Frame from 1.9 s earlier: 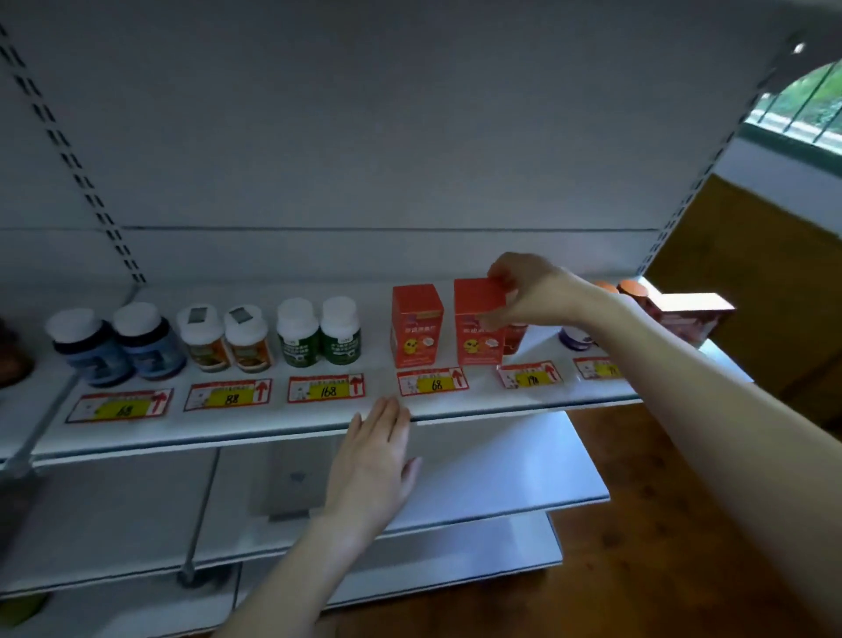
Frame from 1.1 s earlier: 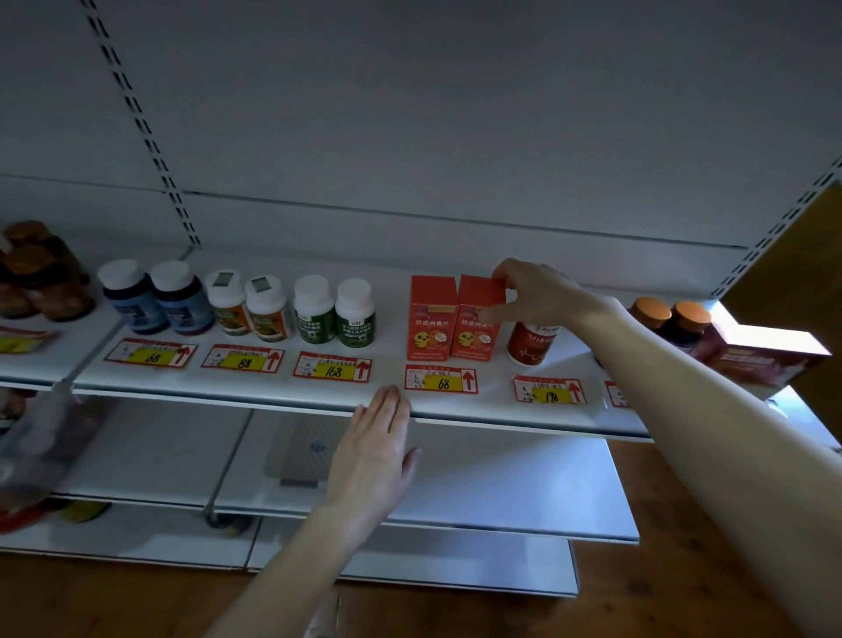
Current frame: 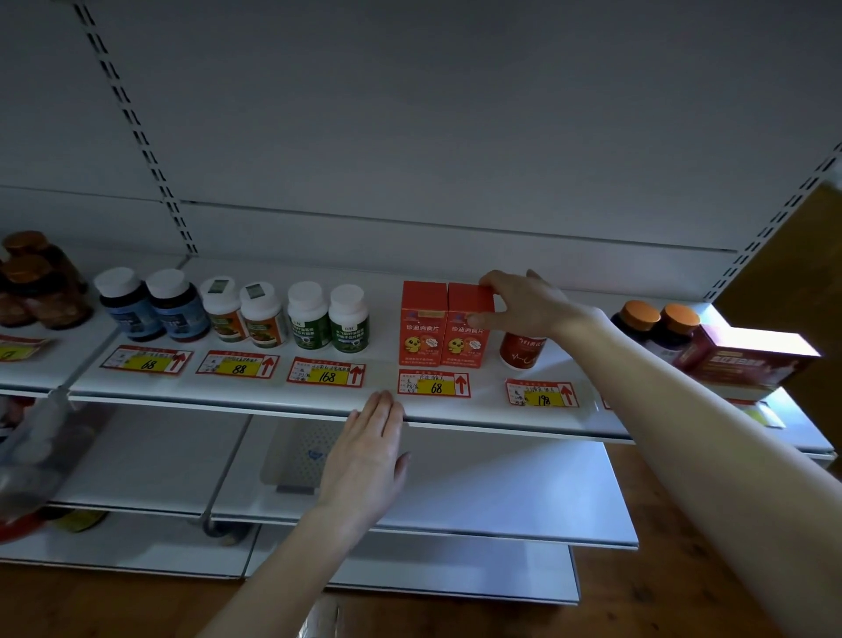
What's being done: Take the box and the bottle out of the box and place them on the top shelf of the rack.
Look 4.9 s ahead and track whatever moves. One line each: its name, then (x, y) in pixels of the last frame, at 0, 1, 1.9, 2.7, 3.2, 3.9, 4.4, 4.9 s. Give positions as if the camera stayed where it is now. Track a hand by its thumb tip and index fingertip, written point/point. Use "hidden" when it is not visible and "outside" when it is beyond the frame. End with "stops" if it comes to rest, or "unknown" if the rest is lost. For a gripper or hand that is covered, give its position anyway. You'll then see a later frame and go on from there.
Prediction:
left hand: (402, 478)/(391, 414) (96, 474)/(110, 455) outside outside outside outside outside outside
right hand: (464, 316)/(478, 294) (29, 273)/(50, 253) outside outside outside outside outside outside

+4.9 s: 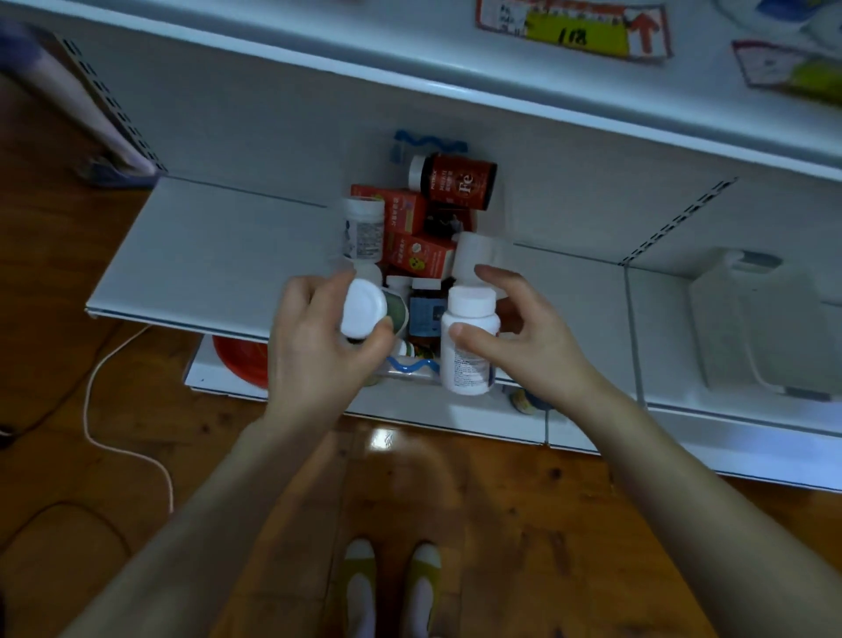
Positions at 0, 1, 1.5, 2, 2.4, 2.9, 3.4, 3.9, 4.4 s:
white bottle with blue label: (470, 339) outside hidden outside outside outside outside outside outside
left hand: (382, 320)/(348, 270) outside unknown

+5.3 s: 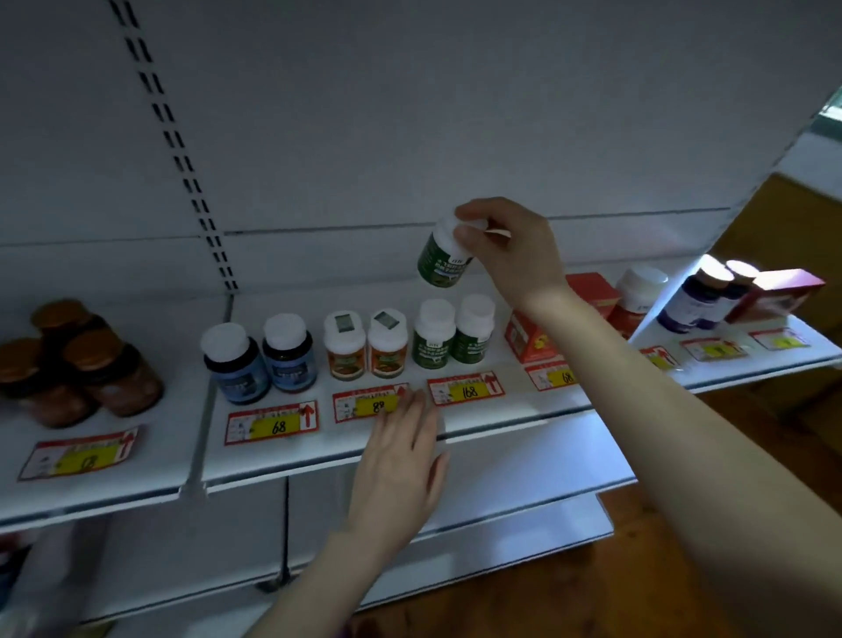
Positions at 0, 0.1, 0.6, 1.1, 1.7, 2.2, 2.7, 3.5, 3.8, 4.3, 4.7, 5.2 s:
white bottle with green label: (449, 250) (436, 245) (422, 293) (419, 303) (428, 291) stops
dark bottle with light blue label: outside outside outside outside outside outside outside outside outside outside (48, 556) (52, 559)
left hand: (441, 448)/(432, 406) (449, 456)/(438, 411) (463, 471)/(440, 433) (465, 472)/(440, 437) (249, 573)/(233, 529) outside outside outside outside outside (2, 602)/outside (12, 607)/(27, 568)
right hand: (460, 225)/(453, 209) (445, 220)/(436, 205) (420, 275)/(407, 267) (414, 277)/(409, 280) (80, 328)/(93, 334) outside outside outside outside outside (22, 562)/(56, 522) (26, 567)/(59, 524)

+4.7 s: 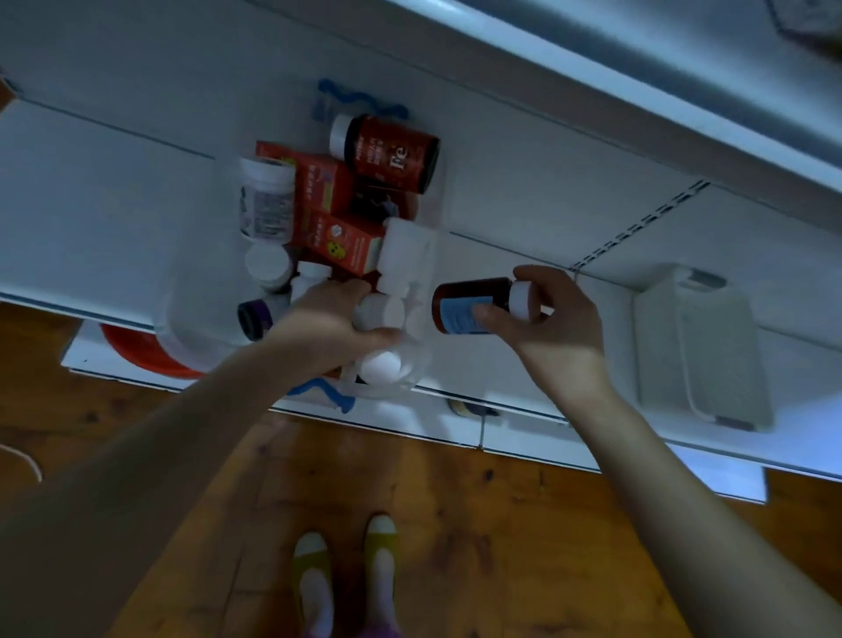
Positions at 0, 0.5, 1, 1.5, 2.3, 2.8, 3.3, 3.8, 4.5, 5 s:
dark bottle with light blue label: (482, 305) (481, 311) (482, 313) (467, 336) hidden hidden hidden outside outside outside
white bottle with blue label: (382, 364) (375, 349) (377, 347) (368, 321) hidden hidden hidden hidden hidden hidden
left hand: (403, 331)/(380, 305) (384, 337)/(383, 297) (391, 369)/(387, 314) (397, 331)/(367, 298) unknown
right hand: (479, 301)/(508, 266) (476, 308)/(505, 269) (480, 309)/(508, 274) (467, 331)/(510, 288) unknown

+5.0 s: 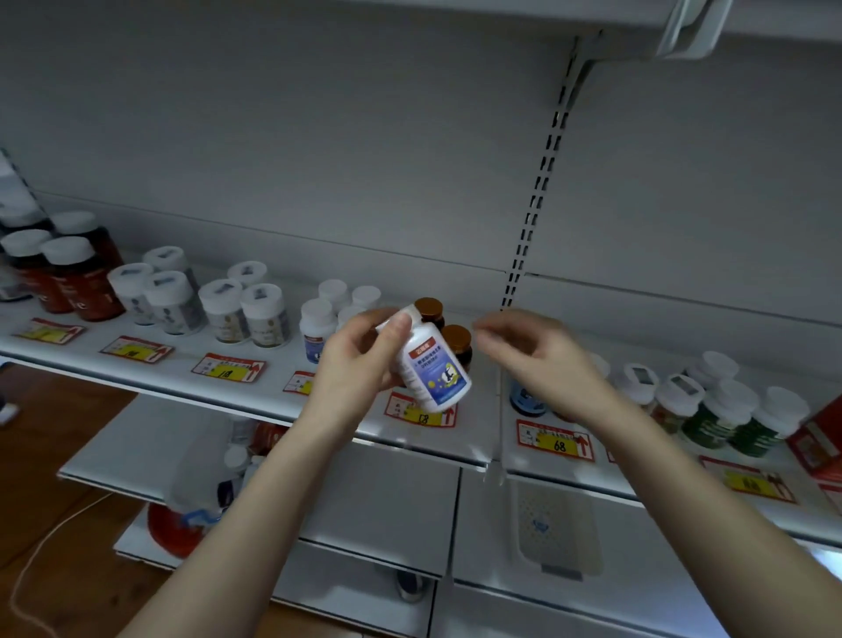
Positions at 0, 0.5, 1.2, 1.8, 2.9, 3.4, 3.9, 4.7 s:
white bottle with blue label: (425, 359) (396, 358) (280, 353) (311, 230) (335, 273) (332, 271) (252, 273) hidden
left hand: (404, 317)/(413, 316) (411, 360)/(394, 323) (298, 374)/(296, 346) (270, 408)/(280, 398) (271, 406)/(280, 391) (264, 408)/(274, 390) (146, 495)/(177, 477) (159, 503)/(168, 470)
right hand: (473, 334)/(466, 326) (419, 372)/(422, 355) (300, 324)/(316, 310) (332, 219)/(340, 201) (351, 268)/(352, 266) (346, 259)/(349, 265) (207, 300)/(223, 294) (223, 474)/(240, 461)

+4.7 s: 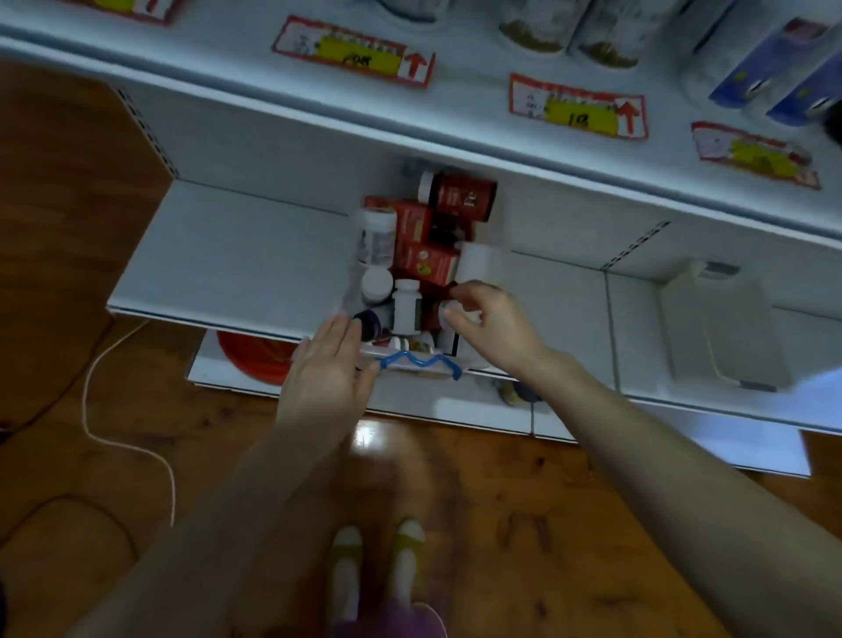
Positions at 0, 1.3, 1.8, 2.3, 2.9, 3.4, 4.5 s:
wide white jar with grey print: (376, 237) (442, 251) (500, 270) (491, 277) (488, 283) (521, 353) outside
white bottle with green label: (407, 306) (407, 306) (412, 303) (411, 303) (433, 284) (415, 360) hidden
left hand: (374, 350)/(357, 304) (365, 343)/(351, 316) (424, 315)/(399, 282) (420, 316)/(401, 290) (439, 300)/(415, 265) (416, 385)/(390, 322) unknown
right hand: (443, 307)/(448, 289) (429, 256)/(457, 234) (486, 281)/(514, 258) (478, 289)/(503, 264) (472, 297)/(504, 263) (504, 365)/(542, 308) unknown

